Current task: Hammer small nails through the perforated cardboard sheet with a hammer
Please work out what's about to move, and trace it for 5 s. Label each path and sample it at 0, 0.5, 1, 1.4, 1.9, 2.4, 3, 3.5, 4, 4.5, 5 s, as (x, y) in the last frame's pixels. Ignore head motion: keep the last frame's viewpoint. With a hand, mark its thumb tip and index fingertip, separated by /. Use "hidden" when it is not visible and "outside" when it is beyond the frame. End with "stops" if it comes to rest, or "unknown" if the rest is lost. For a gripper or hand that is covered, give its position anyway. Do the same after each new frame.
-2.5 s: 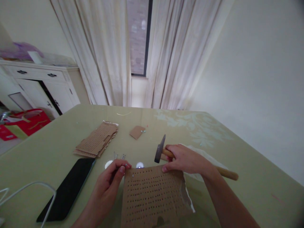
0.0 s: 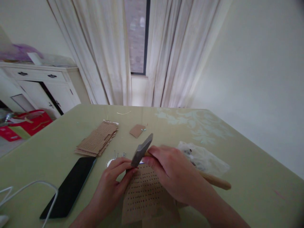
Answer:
wooden-handled hammer: (146, 151) (148, 148) (154, 148) (153, 144) (151, 141) (151, 143) (150, 141) (151, 139) (150, 141) (154, 145) (152, 150)
perforated cardboard sheet: (149, 193) (150, 194) (152, 192) (151, 187) (151, 188) (150, 182) (150, 178) (151, 182) (152, 187) stops
small nail: (136, 166) (136, 166) (137, 166) (136, 162) (136, 162) (137, 159) (132, 155) (134, 160) (134, 163) (134, 161) (132, 161)
left hand: (135, 169)/(138, 169) (136, 170)/(139, 170) (135, 170)/(139, 170) (134, 165)/(137, 165) (135, 164)/(139, 165) (136, 161)/(139, 161) (134, 158)/(135, 159) (134, 158)/(135, 162) (135, 160)/(136, 164) (135, 161)/(137, 165) (134, 162)/(138, 166)
right hand: (145, 158)/(146, 163) (146, 154)/(145, 158) (154, 150)/(158, 154) (153, 148)/(155, 151) (149, 145)/(148, 147) (151, 145)/(154, 148) (151, 144)/(153, 148) (151, 143)/(153, 147) (151, 144)/(153, 148) (151, 150)/(153, 152) (149, 164)/(153, 156)

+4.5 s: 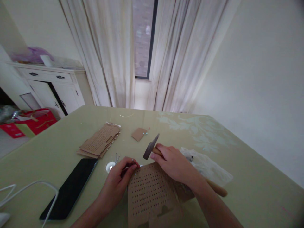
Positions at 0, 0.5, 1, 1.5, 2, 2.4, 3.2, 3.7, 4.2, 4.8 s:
wooden-handled hammer: (155, 149) (153, 155) (151, 156) (151, 158) (150, 159) (155, 146) (145, 167) (145, 163) (150, 177) (149, 177)
perforated cardboard sheet: (152, 194) (152, 194) (152, 196) (152, 195) (151, 195) (151, 191) (149, 195) (150, 196) (150, 201) (149, 200)
small nail: (135, 165) (133, 164) (131, 167) (138, 171) (136, 170) (138, 175) (136, 178) (135, 181) stops
left hand: (136, 164)/(138, 169) (135, 166)/(139, 171) (133, 171)/(137, 172) (137, 175)/(140, 178) (136, 173)/(139, 178) (137, 175)/(141, 179) (137, 182)/(139, 174) (137, 184)/(138, 168) (134, 192)/(137, 174) (116, 165)/(115, 170)
right hand: (153, 155)/(154, 157) (150, 169)/(153, 161) (149, 168)/(154, 163) (149, 169)/(153, 163) (148, 169)/(153, 164) (149, 153)/(145, 155) (147, 169)/(148, 173) (145, 169)/(148, 173) (151, 181)/(155, 184) (149, 183)/(157, 187)

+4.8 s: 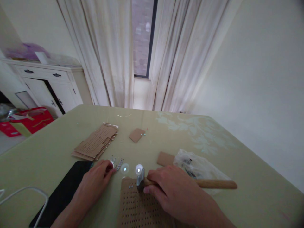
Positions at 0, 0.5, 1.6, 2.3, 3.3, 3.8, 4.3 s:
wooden-handled hammer: (146, 182) (146, 182) (146, 183) (146, 181) (146, 176) (149, 170) (141, 179)
small nail: (113, 167) (110, 169) (134, 181) (133, 178) (135, 183) (135, 185) hidden
left hand: (112, 168)/(111, 172) (118, 166)/(120, 163) (132, 180)/(134, 182) (133, 179)/(134, 182) (134, 183)/(138, 186) (135, 185)/(138, 190) (134, 196)/(140, 180)
right hand: (146, 189)/(153, 192) (146, 189)/(154, 193) (146, 190)/(153, 192) (146, 190)/(151, 191) (147, 178)/(148, 183) (145, 178)/(148, 183) (143, 182)/(147, 186)

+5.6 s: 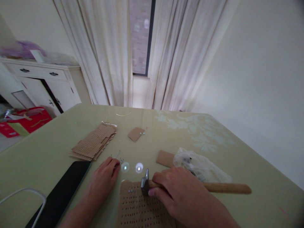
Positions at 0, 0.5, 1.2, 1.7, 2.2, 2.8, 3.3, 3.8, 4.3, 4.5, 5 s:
small nail: hidden (118, 167) (134, 181) stops
left hand: (118, 166)/(120, 168) (114, 169)/(115, 173) (134, 183)/(134, 184) (135, 183)/(136, 188) (134, 184)/(136, 191) (133, 184)/(136, 189) (133, 184)/(136, 189) (131, 185)/(136, 187) stops
right hand: (151, 192)/(159, 197) (152, 191)/(159, 195) (152, 190)/(160, 195) (151, 190)/(160, 195) (151, 190)/(160, 194) (150, 190)/(160, 194) (149, 189)/(159, 193) stops

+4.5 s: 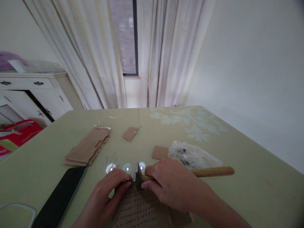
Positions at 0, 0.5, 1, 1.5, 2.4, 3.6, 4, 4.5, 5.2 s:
wooden-handled hammer: (144, 177) (144, 177) (144, 177) (144, 178) (144, 177) (144, 166) (139, 174) (146, 180) (146, 179)
small nail: (128, 179) (127, 179) (128, 180) (128, 179) (131, 181) (131, 186) stops
left hand: (128, 182)/(131, 186) (127, 183)/(131, 185) (128, 182)/(131, 188) (128, 183)/(132, 185) (130, 182)/(135, 183) (134, 189)/(138, 182) (136, 192)/(137, 185) (128, 187)/(131, 177) (117, 165)/(119, 166)
right hand: (144, 184)/(153, 184) (143, 184)/(153, 184) (143, 184)/(152, 184) (143, 184)/(152, 184) (144, 182)/(154, 183) (140, 175)/(147, 180) (139, 182)/(145, 184) (149, 185)/(157, 188) (148, 185)/(157, 187)

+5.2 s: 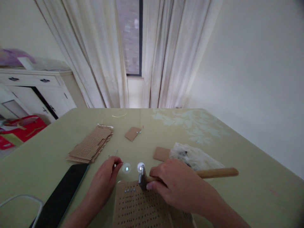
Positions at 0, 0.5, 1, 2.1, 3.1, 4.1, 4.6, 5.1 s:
wooden-handled hammer: (148, 179) (148, 178) (148, 179) (145, 175) (150, 168) (147, 157) stops
small nail: (116, 165) (131, 178) (133, 181) hidden (137, 184) (132, 176) (133, 175) (133, 173)
left hand: (119, 164)/(121, 165) (131, 178)/(132, 180) (131, 181)/(133, 183) (136, 186)/(141, 189) (136, 187)/(141, 190) (133, 178)/(136, 183) stops
right hand: (149, 185)/(159, 188) (150, 185)/(159, 187) (148, 185)/(158, 187) (147, 181)/(153, 187) (150, 174)/(154, 176) (146, 160)/(149, 162) stops

